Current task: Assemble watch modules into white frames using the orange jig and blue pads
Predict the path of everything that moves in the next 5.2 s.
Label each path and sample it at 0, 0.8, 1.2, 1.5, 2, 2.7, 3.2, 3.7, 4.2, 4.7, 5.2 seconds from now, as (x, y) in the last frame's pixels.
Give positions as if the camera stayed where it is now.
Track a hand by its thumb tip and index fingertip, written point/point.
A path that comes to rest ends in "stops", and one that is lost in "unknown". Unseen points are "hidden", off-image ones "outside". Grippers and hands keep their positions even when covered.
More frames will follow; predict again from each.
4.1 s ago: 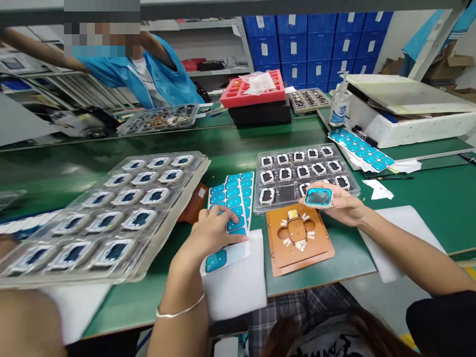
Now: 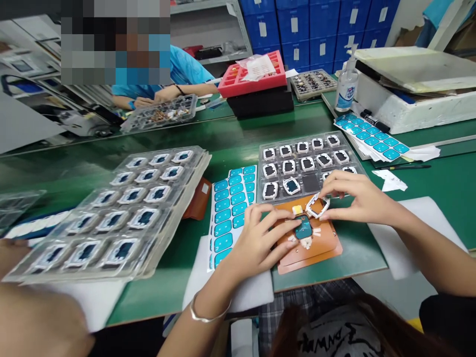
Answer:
white watch frame: (318, 205) (307, 202) (307, 201) (300, 224) (301, 224) (303, 224) (325, 181) (320, 177) (311, 182) stops
white watch frame: (327, 177) (327, 177) (327, 177) (327, 177) (327, 177) (327, 177) (327, 177) (327, 177) (327, 177) (330, 181) (319, 205)
blue adhesive pad: (303, 229) (304, 229) (303, 227) (300, 225) (301, 225) (305, 224) (324, 181) hidden hidden hidden hidden
blue adhesive pad: hidden hidden hidden hidden hidden hidden hidden hidden (237, 216) (295, 225) (293, 231)
sheet of blue pads: (230, 213) (230, 213) (230, 213) (230, 213) (230, 213) (230, 213) (233, 214) (233, 221) (235, 224) (236, 212) (236, 212)
left hand: (293, 239)/(301, 224) (297, 249)/(305, 232) (295, 238)/(302, 229) (300, 240)/(294, 211) (302, 241)/(297, 213) (304, 241)/(306, 208) (252, 225)/(236, 207) (254, 234)/(238, 220) (249, 224)/(243, 213) (289, 232)/(302, 232) (287, 243)/(301, 235)
right hand: (319, 218)/(319, 205) (309, 213)/(313, 207) (311, 210)/(312, 204) (308, 232)/(304, 228) (308, 234)/(305, 231) (308, 238)/(298, 217) (333, 174)/(324, 181) (320, 181)/(314, 167) (329, 186)/(326, 174) (330, 185)/(320, 179) (316, 217)/(308, 203)

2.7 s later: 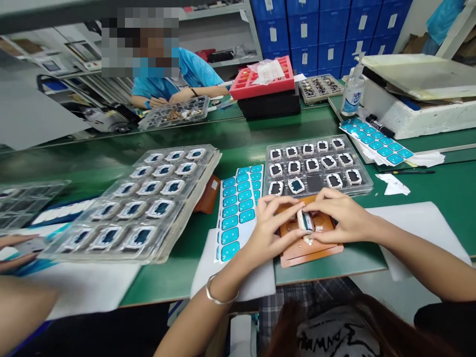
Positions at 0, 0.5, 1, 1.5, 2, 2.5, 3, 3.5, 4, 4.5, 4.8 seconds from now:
white watch frame: (306, 220) (329, 181) (324, 178) (315, 182) stops
white watch frame: (334, 180) (334, 180) (334, 180) (334, 180) (334, 182) (322, 204) (321, 209) (317, 212) (312, 215) (305, 221) (306, 220)
blue adhesive pad: (308, 221) (328, 181) hidden hidden hidden hidden hidden hidden hidden hidden hidden
blue adhesive pad: hidden hidden hidden (244, 211) (299, 222) (296, 227) (305, 224) stops
left hand: (306, 237)/(309, 206) (257, 221)/(242, 204) (258, 230)/(244, 216) (255, 220)/(249, 209) (293, 228)/(305, 229) (290, 238)/(304, 231) (291, 227)/(308, 228) (289, 230)/(308, 231) (304, 234)/(301, 212) stops
right hand: (310, 234)/(302, 214) (337, 175)/(327, 182) (323, 182)/(318, 168) (332, 187)/(329, 175) (333, 186)/(324, 180) (319, 216)/(311, 202) (323, 226)/(316, 203) (322, 221)/(315, 214) (317, 226)/(311, 218) (309, 232)/(308, 225) (310, 232)/(307, 226)

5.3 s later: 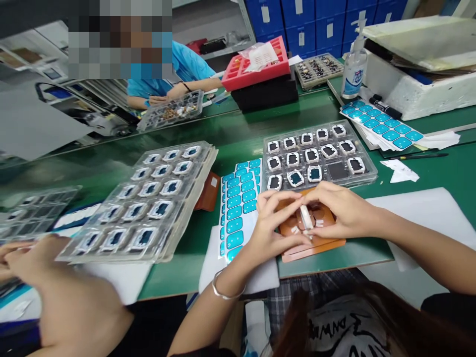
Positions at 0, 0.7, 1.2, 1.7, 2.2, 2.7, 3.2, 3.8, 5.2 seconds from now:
white watch frame: (306, 218) (347, 199) (336, 170) stops
white watch frame: (356, 166) (356, 166) (354, 166) (353, 166) (319, 199) (318, 205) (304, 215) (303, 217) (357, 162)
blue adhesive pad: (317, 211) (342, 198) hidden hidden hidden hidden hidden hidden hidden
blue adhesive pad: hidden hidden (241, 204) (290, 214) (306, 218) (306, 218) (305, 217) (305, 217) hidden
sheet of blue pads: (240, 206) (239, 214) (243, 214) (238, 204) (238, 204) (238, 204) (238, 204) (238, 204) (240, 220)
left hand: (312, 248)/(311, 203) (256, 210)/(245, 206) (258, 210)/(244, 208) (278, 211)/(287, 214) (288, 222)/(311, 223) (288, 229)/(309, 227) (306, 232)/(299, 205) (309, 239)/(307, 204) (253, 200)/(242, 197)
right hand: (309, 232)/(300, 208) (352, 203)/(302, 196) (336, 173)/(329, 156) (347, 171)/(346, 166) (328, 194)/(314, 188) (323, 213)/(317, 199) (312, 225)/(311, 219) (310, 229)/(303, 213) (349, 162)/(342, 153)

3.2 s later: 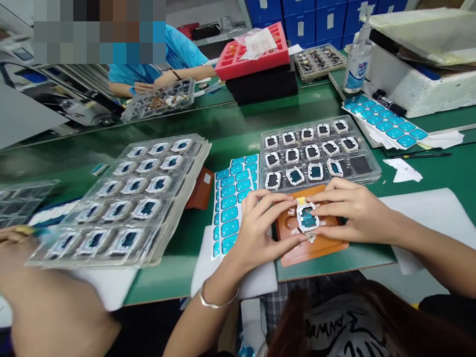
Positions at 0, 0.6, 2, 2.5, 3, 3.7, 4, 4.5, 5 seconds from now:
white watch frame: (307, 217) (306, 219) (360, 161) stops
white watch frame: (350, 144) (350, 144) (350, 144) (351, 143) (352, 143) (320, 204) (320, 203) (306, 217) (306, 219)
blue adhesive pad: hidden hidden (239, 199) (301, 226) (308, 219) (309, 223) (308, 222) stops
sheet of blue pads: (234, 202) (234, 202) (236, 219) (234, 203) stops
left hand: (308, 234)/(301, 206) (311, 243)/(310, 205) (251, 198)/(238, 195) (290, 223)/(306, 227) (288, 222)/(313, 227) (292, 225)/(311, 225) (290, 224)/(311, 227) (308, 236)/(304, 204) (306, 234)/(303, 208)
right hand: (315, 227)/(313, 221) (312, 232)/(304, 214) (352, 161)/(345, 150) (335, 172)/(332, 166) (345, 149)/(343, 148) (325, 205)/(319, 193) (323, 216)/(322, 207) (314, 227)/(309, 222) (312, 230)/(310, 223)

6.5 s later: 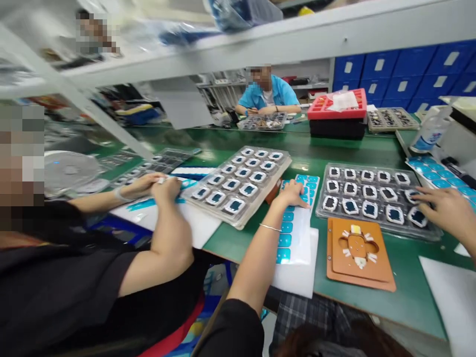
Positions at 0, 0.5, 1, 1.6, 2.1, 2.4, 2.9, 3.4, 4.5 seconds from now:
white watch frame: (389, 194) (386, 193) (385, 209) (371, 226) (372, 224) (359, 232) (357, 236) (370, 228) (395, 200)
blue adhesive pad: hidden hidden (356, 241) (357, 239) (357, 240) (357, 239) (355, 242) (367, 235) (394, 202)
left hand: (305, 197)/(301, 191) (335, 207)/(341, 210) (349, 243)/(358, 256) (348, 242)/(360, 249) (357, 252)/(358, 250) (363, 261)/(355, 223) (362, 257)/(352, 228) (361, 255)/(368, 214) (308, 203)/(300, 195)
right hand: (418, 202)/(409, 201) (384, 198)/(382, 196) (392, 216)/(392, 207) (382, 234)/(372, 233) (379, 241)/(375, 229) (367, 253)/(364, 238) (363, 255)/(359, 243) (369, 250)/(367, 217) (394, 207)/(389, 192)

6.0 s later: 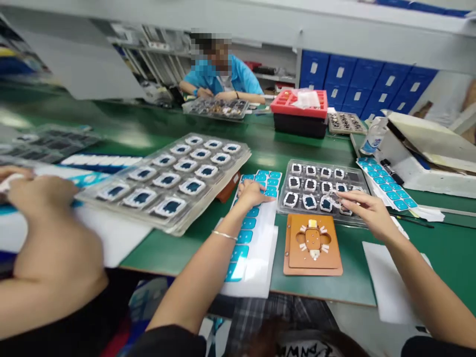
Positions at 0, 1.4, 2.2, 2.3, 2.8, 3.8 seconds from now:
white watch frame: (336, 199) (339, 189) stops
white watch frame: hidden (326, 230) (312, 241) (312, 241) (330, 236) (355, 177)
blue adhesive pad: hidden (312, 242) (312, 241) (312, 241) (330, 235) hidden
sheet of blue pads: (251, 228) (254, 210) stops
left hand: (276, 203)/(264, 194) (303, 249)/(312, 254) (314, 252)/(309, 231) (313, 252)/(309, 233) (301, 226)/(304, 202) (262, 227)/(256, 216)
right hand: (340, 204)/(334, 196) (334, 240)/(327, 226) (319, 252)/(314, 240) (318, 253)/(315, 243) (333, 252)/(330, 223) (354, 178)/(349, 173)

